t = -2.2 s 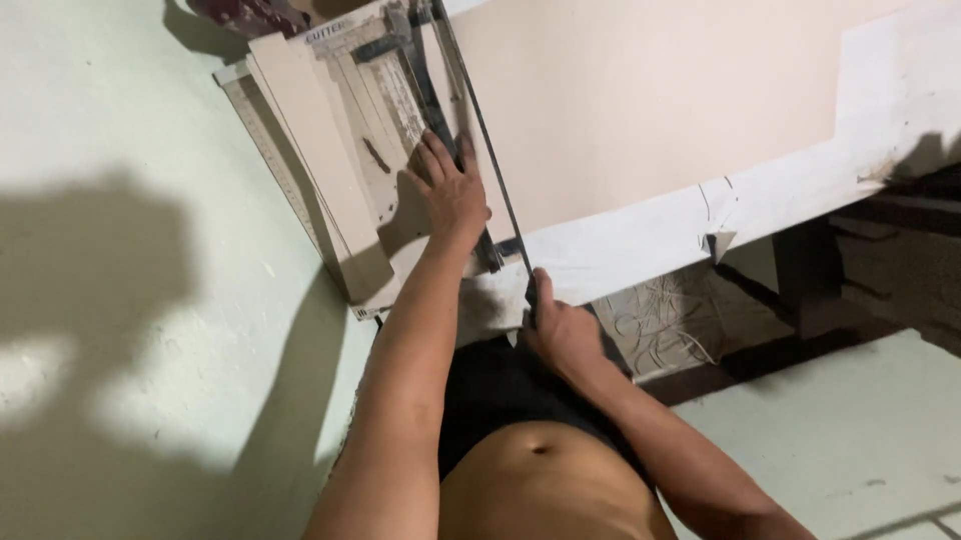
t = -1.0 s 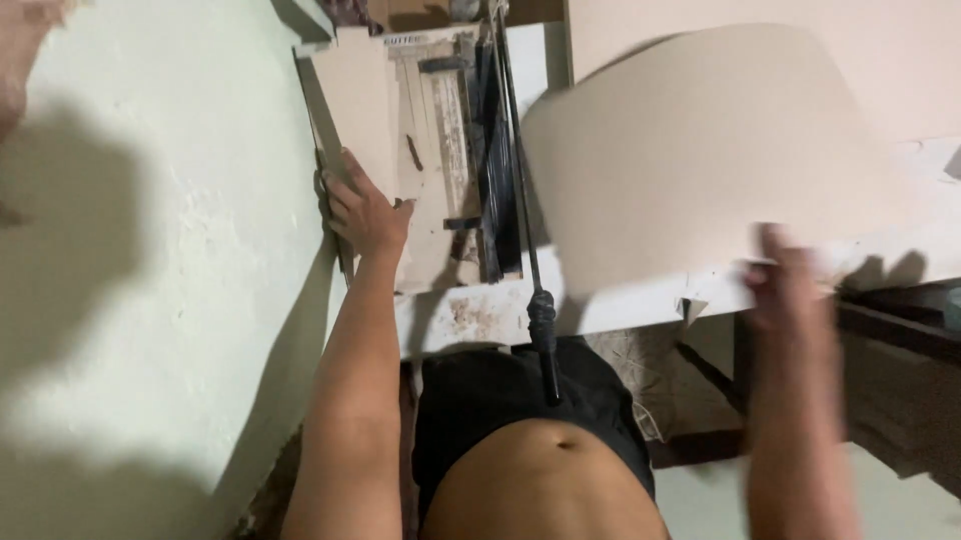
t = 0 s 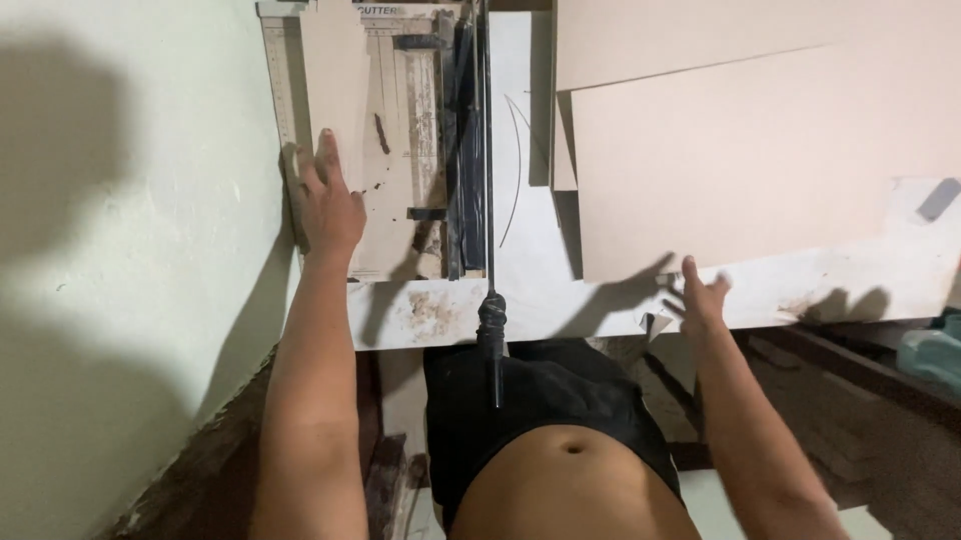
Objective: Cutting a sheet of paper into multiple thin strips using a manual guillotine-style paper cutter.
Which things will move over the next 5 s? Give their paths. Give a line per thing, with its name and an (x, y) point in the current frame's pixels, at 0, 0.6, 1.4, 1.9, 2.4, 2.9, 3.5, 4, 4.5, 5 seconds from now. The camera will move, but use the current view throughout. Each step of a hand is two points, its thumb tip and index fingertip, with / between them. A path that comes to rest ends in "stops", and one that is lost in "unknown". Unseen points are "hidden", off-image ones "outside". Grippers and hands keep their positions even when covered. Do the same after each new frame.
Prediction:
beige paper sheet: (728, 162) (645, 183) (629, 163) (632, 160) (628, 180) (612, 167) (616, 160) (628, 162) (599, 152) (609, 150)
beige paper strip: hidden hidden hidden (468, 143) (337, 109) hidden hidden hidden hidden hidden
left hand: (361, 192)/(322, 127) (393, 197)/(382, 134) (462, 222)/(465, 147) (463, 239)/(460, 241) (335, 202)/(343, 210) (470, 217)/(467, 138) (461, 214)/(470, 146) (372, 226)/(368, 237) (468, 224)/(459, 155) (466, 222)/(465, 140)
right hand: (686, 248)/(712, 268) (562, 269)/(566, 272) (466, 338)/(504, 286) (502, 320)/(523, 284) (564, 266)/(570, 277) (542, 241)/(533, 255) (474, 328)/(501, 288) (587, 244)/(590, 257) (542, 246)/(531, 265) (481, 318)/(503, 287)

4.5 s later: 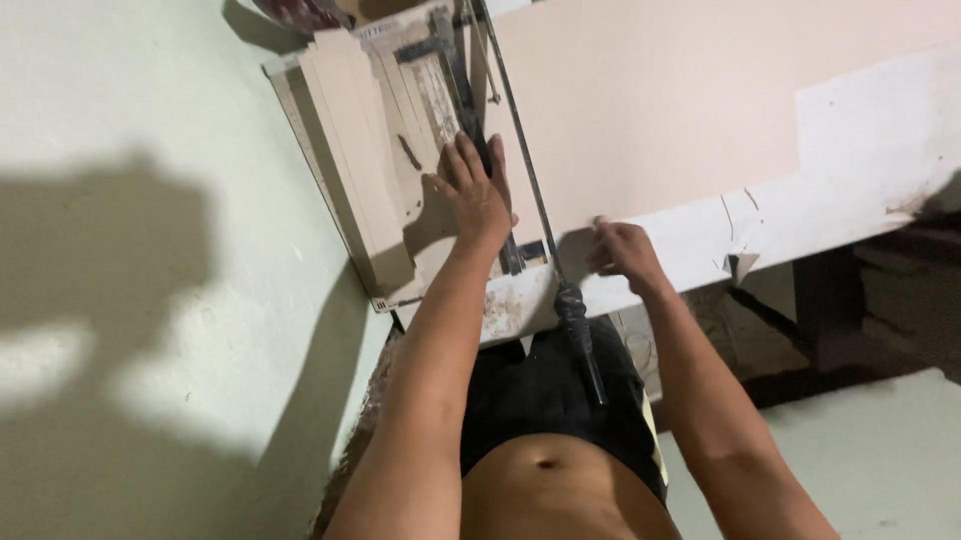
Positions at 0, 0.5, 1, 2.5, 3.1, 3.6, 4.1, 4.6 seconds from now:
beige paper sheet: (638, 105) (649, 100) (657, 101) (648, 94) (629, 105) stops
cutter blade arm with black handle: (542, 207) (527, 190) (548, 208) (548, 208) (548, 208) (540, 191) (535, 178) (549, 207)
beige paper strip: hidden (501, 129) (421, 156) hidden hidden hidden hidden hidden
beige paper strip: hidden hidden hidden hidden hidden hidden (509, 123) (425, 161)
left hand: (516, 219)/(491, 152) (513, 216)/(493, 135) (457, 250)/(458, 265) (495, 247)/(490, 256) (514, 213)/(504, 143) (516, 215)/(498, 140) (514, 212)/(499, 140) (493, 250)/(492, 260)
right hand: (598, 221)/(591, 242) (553, 308)/(567, 271) (652, 192)/(650, 205) (628, 208)/(648, 210) (600, 214)/(598, 218) (553, 316)/(572, 273) (561, 306)/(567, 266) (632, 224)/(643, 223)

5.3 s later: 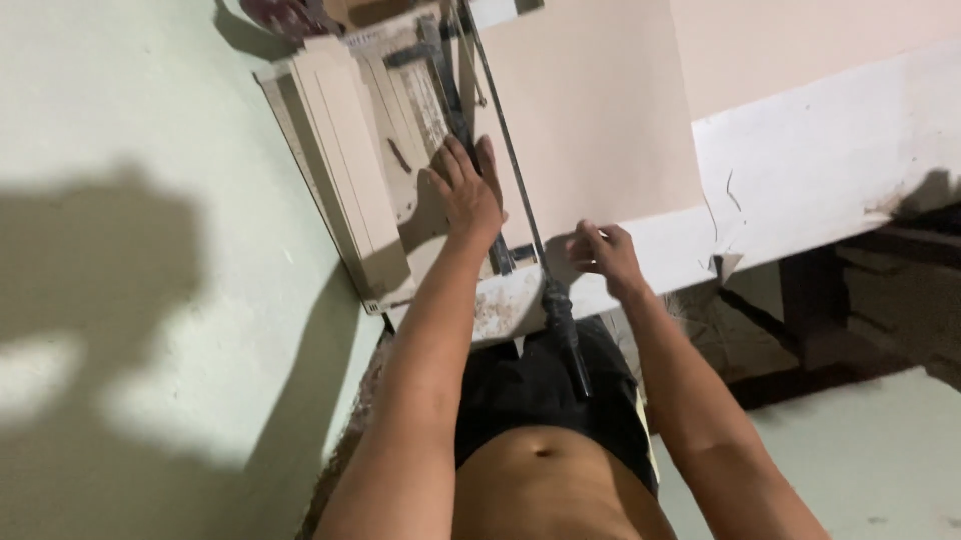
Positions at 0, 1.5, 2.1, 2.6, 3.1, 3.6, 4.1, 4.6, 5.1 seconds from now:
beige paper sheet: (589, 117) (572, 118) (567, 114) (577, 114) (549, 120) (549, 133) (553, 125) (558, 119) (537, 137)
cutter blade arm with black handle: (527, 207) (527, 207) (519, 187) (535, 208) (535, 208) (528, 203) (523, 199) (530, 208) (530, 208)
left hand: (507, 215)/(482, 140) (470, 216)/(472, 172) (500, 218)/(484, 141) (507, 218)/(499, 233) (463, 211)/(470, 180) (492, 213)/(484, 136) (488, 210)/(484, 139) (489, 248)/(506, 247) (475, 225)/(485, 171)
right hand: (580, 222)/(579, 235) (586, 219)/(583, 227) (547, 315)/(556, 269) (591, 253)/(599, 253) (578, 223)/(574, 231) (531, 328)/(570, 258) (544, 314)/(560, 270) (575, 264)/(587, 257) (580, 233)/(579, 241)

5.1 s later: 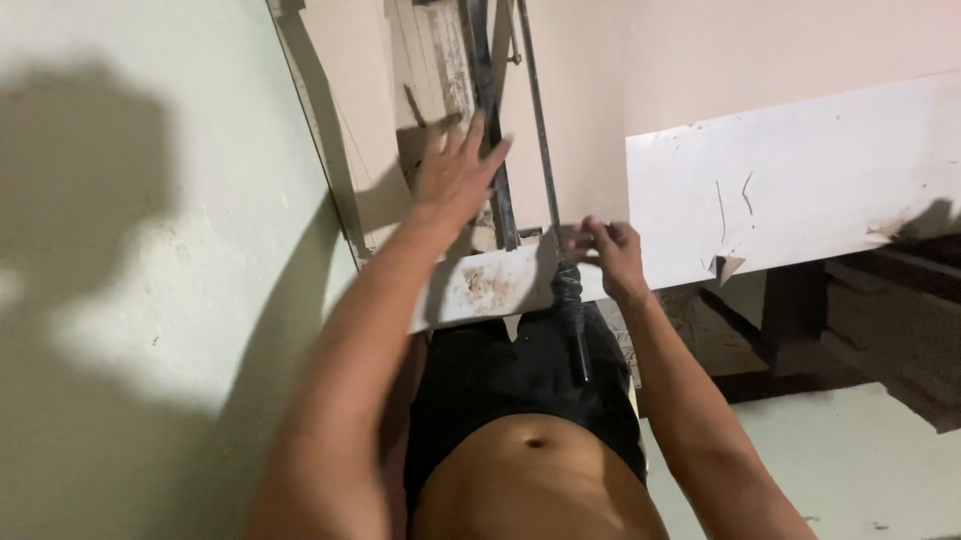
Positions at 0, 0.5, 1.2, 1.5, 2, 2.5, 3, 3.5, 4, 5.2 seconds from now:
beige paper sheet: (568, 108) (571, 107) (578, 97) (602, 136) (604, 134) (544, 118) (548, 114) (571, 96) (571, 96) (536, 101)
cutter blade arm with black handle: (551, 183) (549, 184) (551, 185) (551, 185) (551, 185) (551, 185) (551, 185) (540, 162) (551, 185) (551, 185)
beige paper strip: hidden hidden (484, 122) (388, 120) hidden hidden hidden hidden hidden hidden
beige paper strip: hidden hidden hidden hidden hidden hidden hidden (517, 107) (508, 111) (404, 105)
left hand: (487, 194)/(507, 137) (498, 178)/(509, 99) (502, 229)/(499, 239) (430, 210)/(424, 164) (408, 146)/(326, 91) (392, 122)/(321, 105) (524, 181)/(504, 92) (514, 188)/(510, 99) (521, 228)/(521, 229) (520, 192)/(510, 107)
right hand: (593, 217)/(589, 225) (533, 324)/(579, 255) (608, 206)/(650, 168) (642, 221)/(648, 189) (637, 224)/(645, 197) (590, 203)/(597, 174) (594, 191)/(596, 157) (542, 287)/(564, 251) (570, 219)/(596, 208) (571, 186)/(574, 153)

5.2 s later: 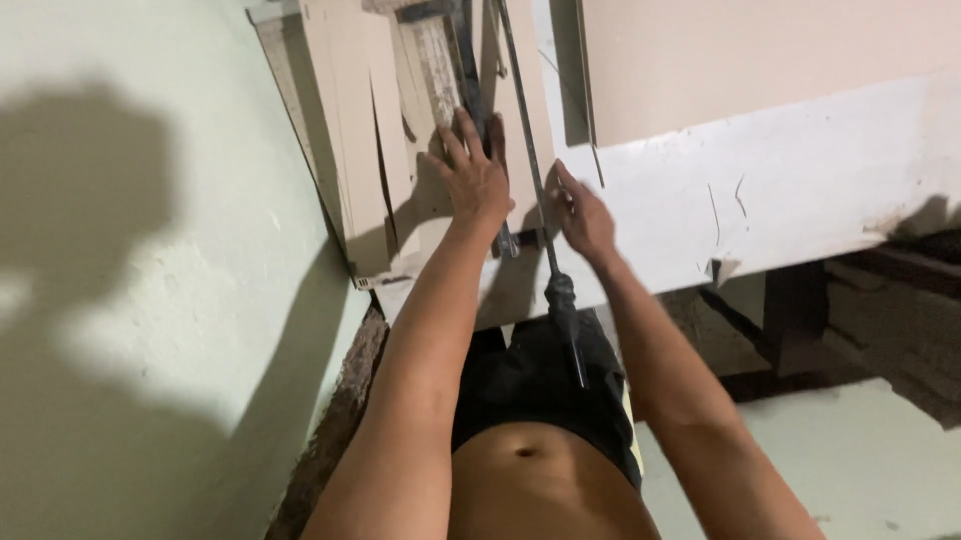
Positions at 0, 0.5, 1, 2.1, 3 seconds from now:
beige paper sheet: (521, 112) (546, 102) (546, 102) (506, 103) (508, 95)
cutter blade arm with black handle: (539, 195) (528, 159) (544, 188) (544, 188) (539, 177)
black cutter clamp bar: (479, 127) (477, 114) (505, 119) (482, 124) (485, 121)
beige paper strip: hidden (503, 103) (467, 137) (394, 111) (394, 111)
left hand: (509, 202)/(495, 119) (508, 203)/(496, 117) (491, 250)/(488, 258) (512, 191)/(505, 126) (512, 202)/(508, 119)
right hand: (560, 194)/(562, 162) (545, 299)/(556, 250) (564, 207)/(588, 197) (536, 199)/(530, 160) (544, 320)/(573, 264)

